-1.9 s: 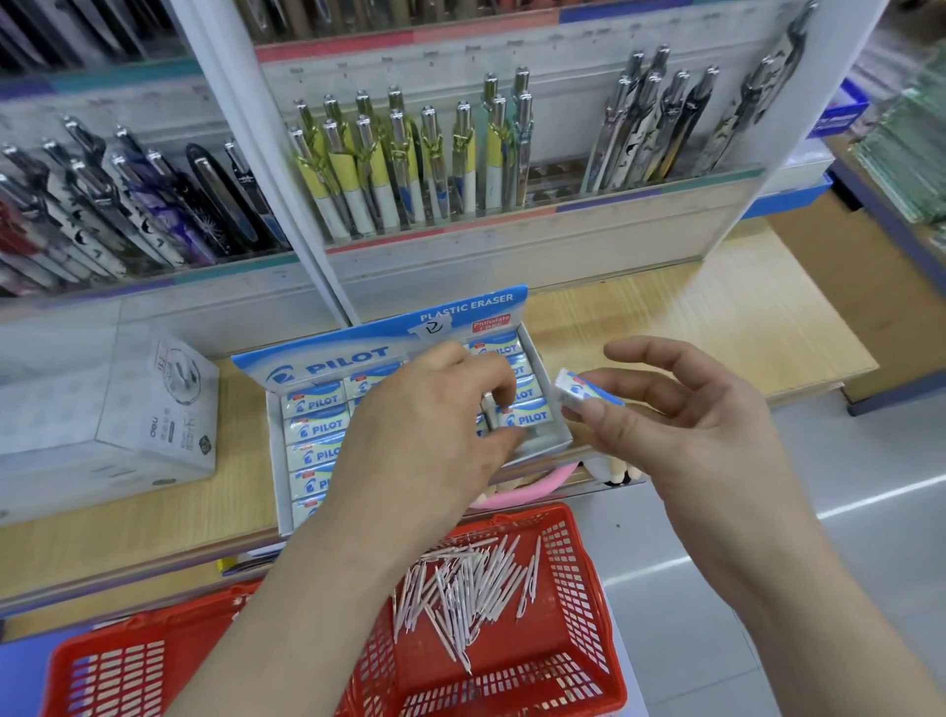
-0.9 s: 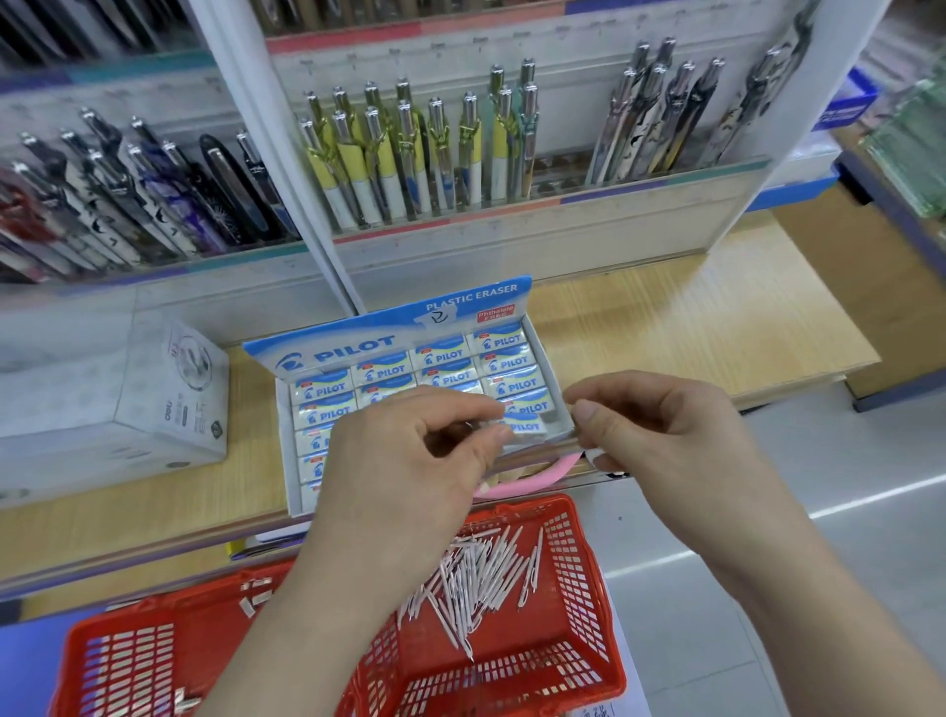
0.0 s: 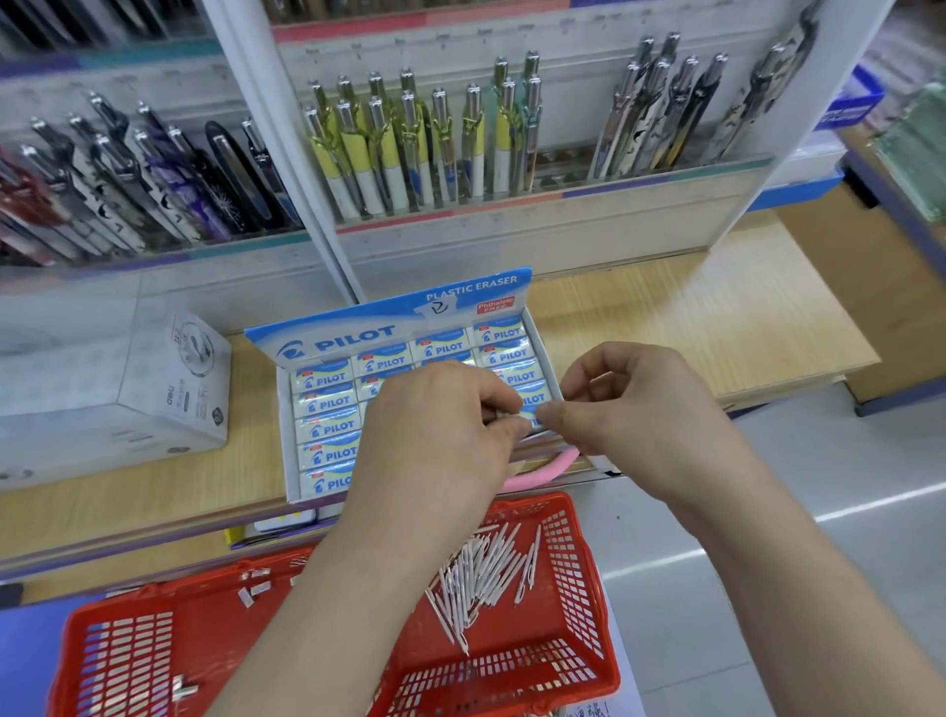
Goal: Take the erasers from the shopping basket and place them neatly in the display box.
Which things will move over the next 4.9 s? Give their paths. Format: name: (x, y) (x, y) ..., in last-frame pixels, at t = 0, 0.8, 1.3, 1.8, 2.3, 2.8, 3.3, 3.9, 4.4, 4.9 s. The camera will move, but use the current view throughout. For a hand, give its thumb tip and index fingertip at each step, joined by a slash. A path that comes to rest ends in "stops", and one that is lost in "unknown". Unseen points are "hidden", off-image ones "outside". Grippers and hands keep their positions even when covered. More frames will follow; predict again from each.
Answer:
left hand: (535, 408)/(531, 397) (443, 431)/(458, 425) outside outside (198, 671)/(188, 664) (229, 624)/(232, 619) (252, 597)/(233, 586) (225, 642)/(235, 627) unknown
right hand: (533, 410)/(561, 401) (563, 397)/(553, 401) (268, 654)/(260, 645) (232, 679)/(222, 660) (303, 593)/(295, 576) (269, 613)/(262, 605) (269, 612)/(266, 606) (230, 616)/(224, 631) unknown

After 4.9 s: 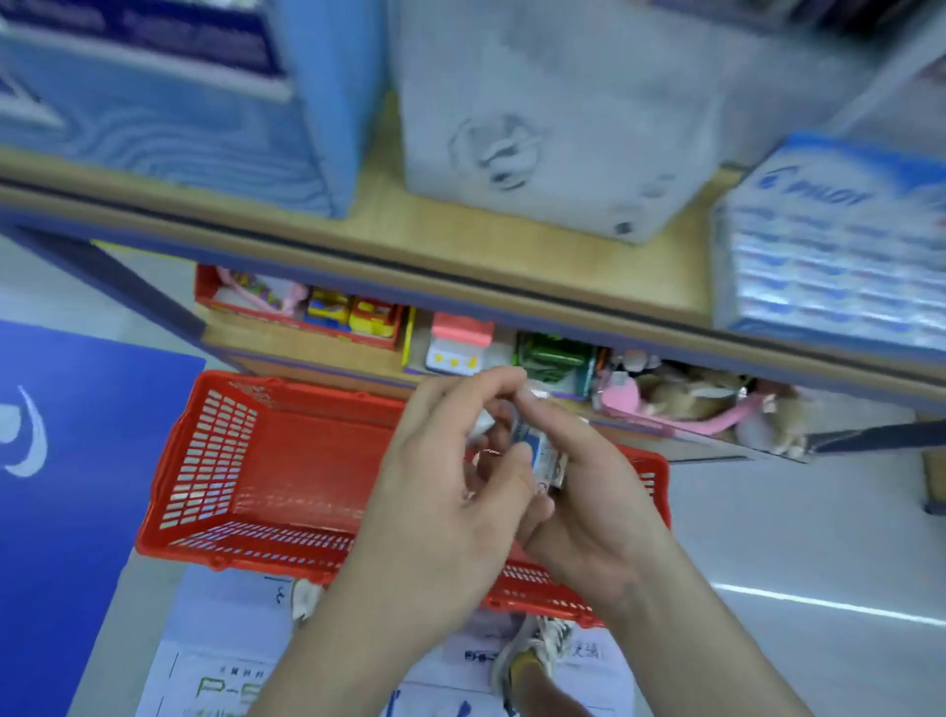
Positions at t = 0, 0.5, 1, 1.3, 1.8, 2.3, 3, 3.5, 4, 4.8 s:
Pilot eraser: (480, 426) outside (940, 264) (943, 220) (872, 201) (813, 228) (789, 228) (827, 216) stops
Pilot eraser: hidden hidden outside outside outside (870, 221) (836, 231) outside (945, 225) (796, 249)
Pilot eraser: (541, 455) outside outside outside outside (880, 250) (833, 264) outside outside (868, 269)
left hand: (519, 439)/(546, 372) outside (925, 306)/outside outside/(943, 226) (861, 221)/(918, 176) (758, 244)/(758, 203) (806, 231)/(789, 204) (817, 214)/(824, 190) outside (789, 257)/(812, 219)
right hand: (511, 387)/(464, 399) outside outside (942, 211)/(929, 228) (900, 209)/(870, 230) (816, 238)/(831, 225) (801, 234)/(805, 227) (900, 235)/(939, 220) outside/(913, 233) (814, 257)/(809, 220)

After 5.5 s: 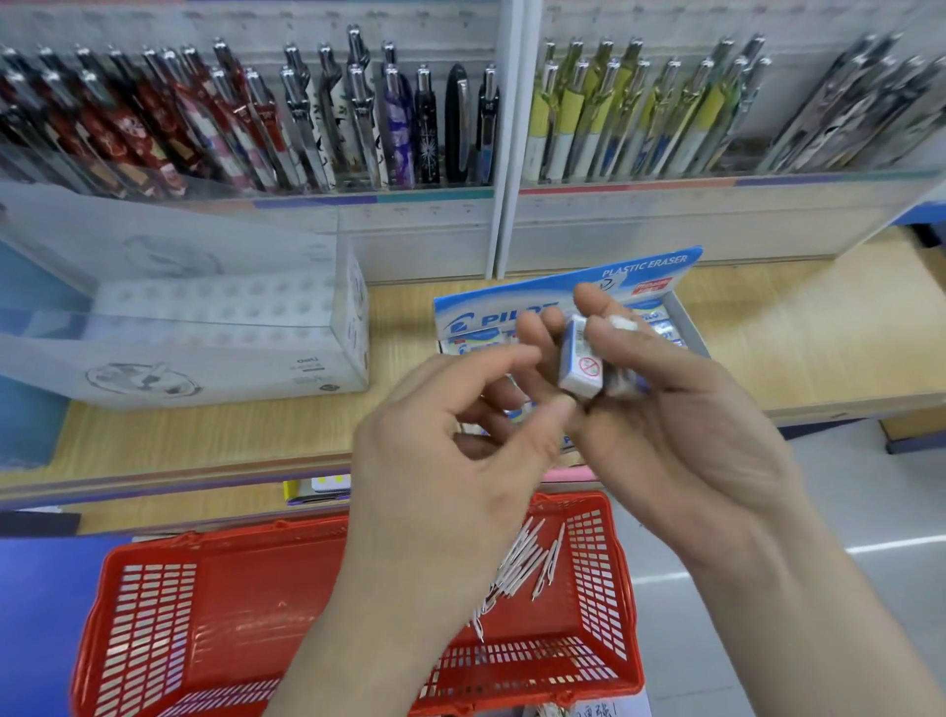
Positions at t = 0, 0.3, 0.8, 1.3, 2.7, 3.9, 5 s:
Pilot eraser: (581, 359) (558, 366) (569, 363) (587, 419) (483, 363) hidden (485, 386)
Pilot eraser: (624, 355) (625, 392) (646, 360) (641, 361) (586, 352) (513, 401) (483, 413)
Pilot eraser: hidden hidden hidden hidden hidden (596, 436) (567, 394)
left hand: (580, 402)/(561, 340) (582, 384)/(575, 345) (567, 342)/(589, 428) (576, 419)/(599, 359) (471, 376)/(466, 344) (509, 420)/(506, 375) (501, 416)/(482, 366)
right hand: (585, 329)/(569, 286) (579, 343)/(549, 306) (594, 352)/(600, 323) (577, 372)/(588, 362) (522, 353)/(514, 332) (529, 375)/(517, 385) (488, 394)/(525, 409)

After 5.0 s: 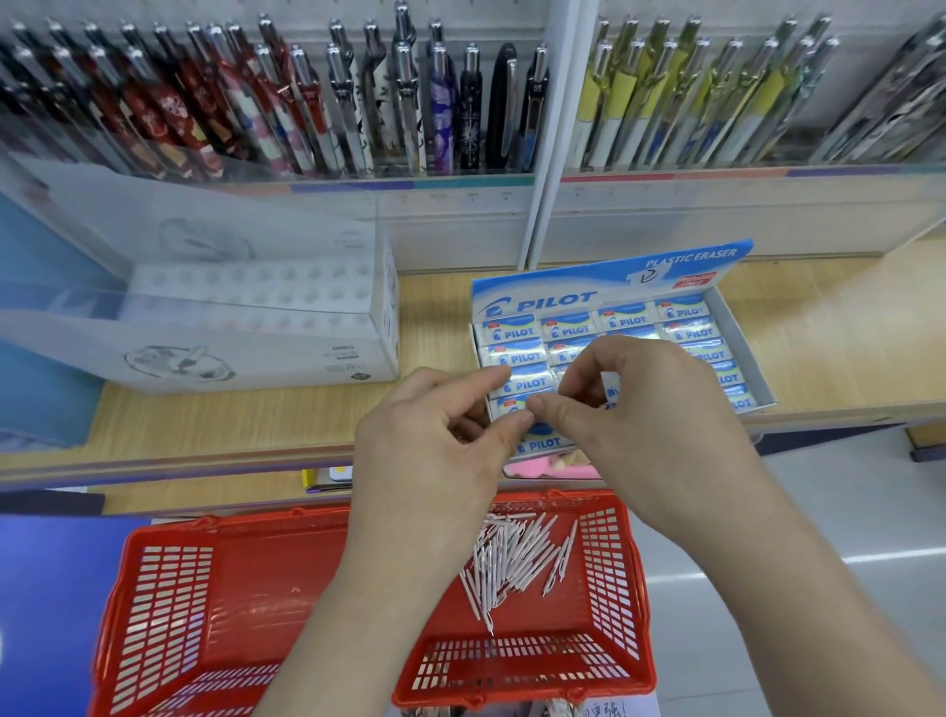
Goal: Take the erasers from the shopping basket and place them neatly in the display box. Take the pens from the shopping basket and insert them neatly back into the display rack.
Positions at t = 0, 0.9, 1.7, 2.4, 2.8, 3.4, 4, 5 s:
Pilot eraser: (517, 407) hidden (529, 359) stops
Pilot eraser: (610, 389) (616, 427) (571, 430) (530, 425) (533, 385) stops
left hand: (536, 410)/(518, 358) (603, 428)/(636, 372) (520, 430)/(526, 401) (533, 433)/(522, 393) (522, 393)/(506, 337) (482, 424)/(503, 410) (490, 618)/(504, 613) (489, 576)/(486, 538)
right hand: (523, 387)/(561, 403) (631, 424)/(575, 418) (575, 430)/(582, 414) (567, 416)/(554, 388) (554, 380)/(542, 328) (703, 471)/(686, 454) (621, 640)/(616, 618) (541, 564)/(548, 572)

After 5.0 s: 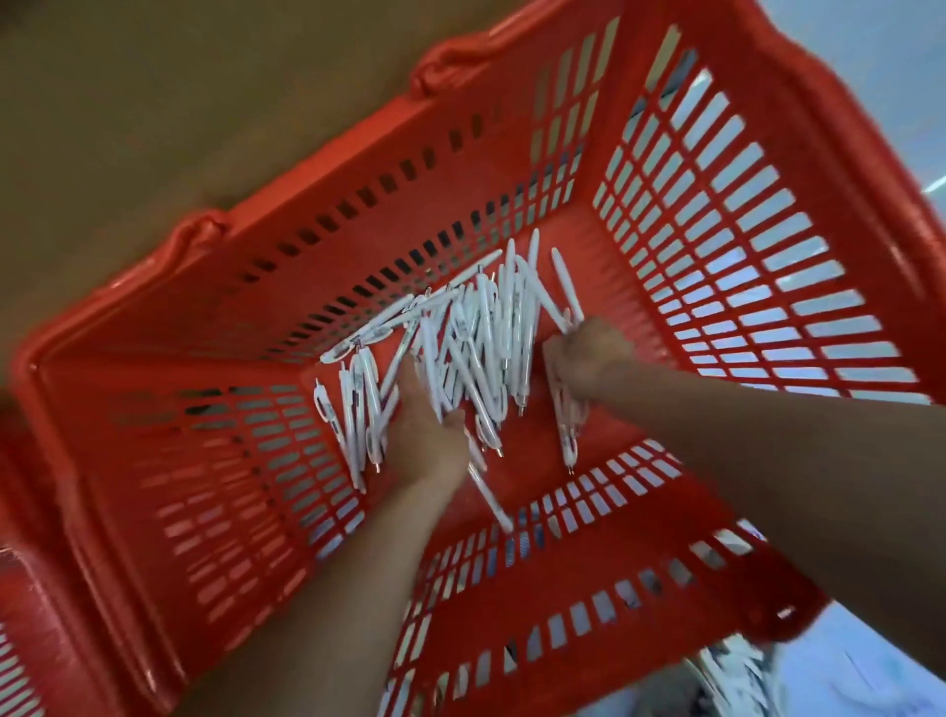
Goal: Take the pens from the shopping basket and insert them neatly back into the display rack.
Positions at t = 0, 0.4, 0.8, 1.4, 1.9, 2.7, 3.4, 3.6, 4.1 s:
bunch of white pens: (568, 387) (658, 305) hidden hidden hidden hidden hidden hidden hidden
left hand: (456, 410)/(412, 345) (376, 386)/(328, 329) unknown
right hand: (552, 336)/(575, 345) (614, 317)/(603, 337) unknown

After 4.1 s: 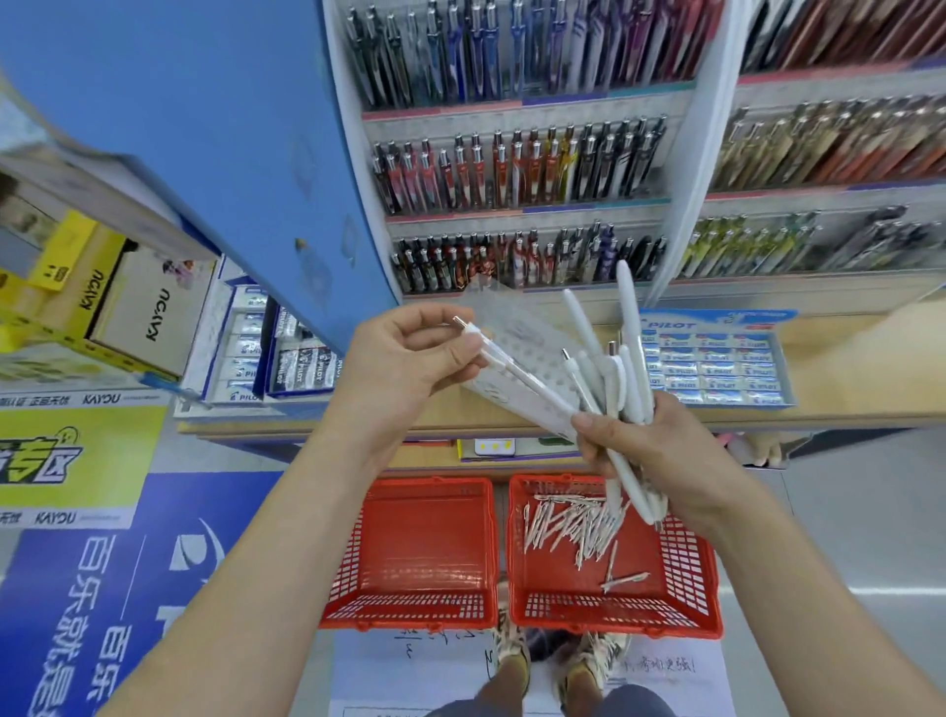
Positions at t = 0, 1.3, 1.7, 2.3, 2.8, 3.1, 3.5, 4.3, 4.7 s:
bunch of white pens: (621, 399) (651, 367) (649, 369) (662, 366) (645, 357) (680, 353) (657, 345) (659, 377) (655, 386)
white click pen: (514, 370) (494, 313) (493, 320) (495, 318) (500, 300) stops
white click pen: hidden hidden hidden hidden (598, 355) (578, 341) (522, 309) (483, 324) (485, 331)
left hand: (478, 341)/(475, 322) (480, 282)/(482, 281) (487, 297)/(489, 294) (497, 302)/(491, 287) (608, 322)/(600, 325) (536, 294)/(554, 281) (475, 265)/(482, 258) (484, 299)/(486, 291) (489, 312)/(492, 307)
right hand: (572, 420)/(582, 435) (621, 400)/(630, 414) (621, 399)/(630, 412) (623, 375)/(638, 393) (589, 364)/(587, 385) (613, 365)/(618, 382) (604, 354)/(610, 372) (630, 362)/(624, 391) (625, 371)/(614, 398)

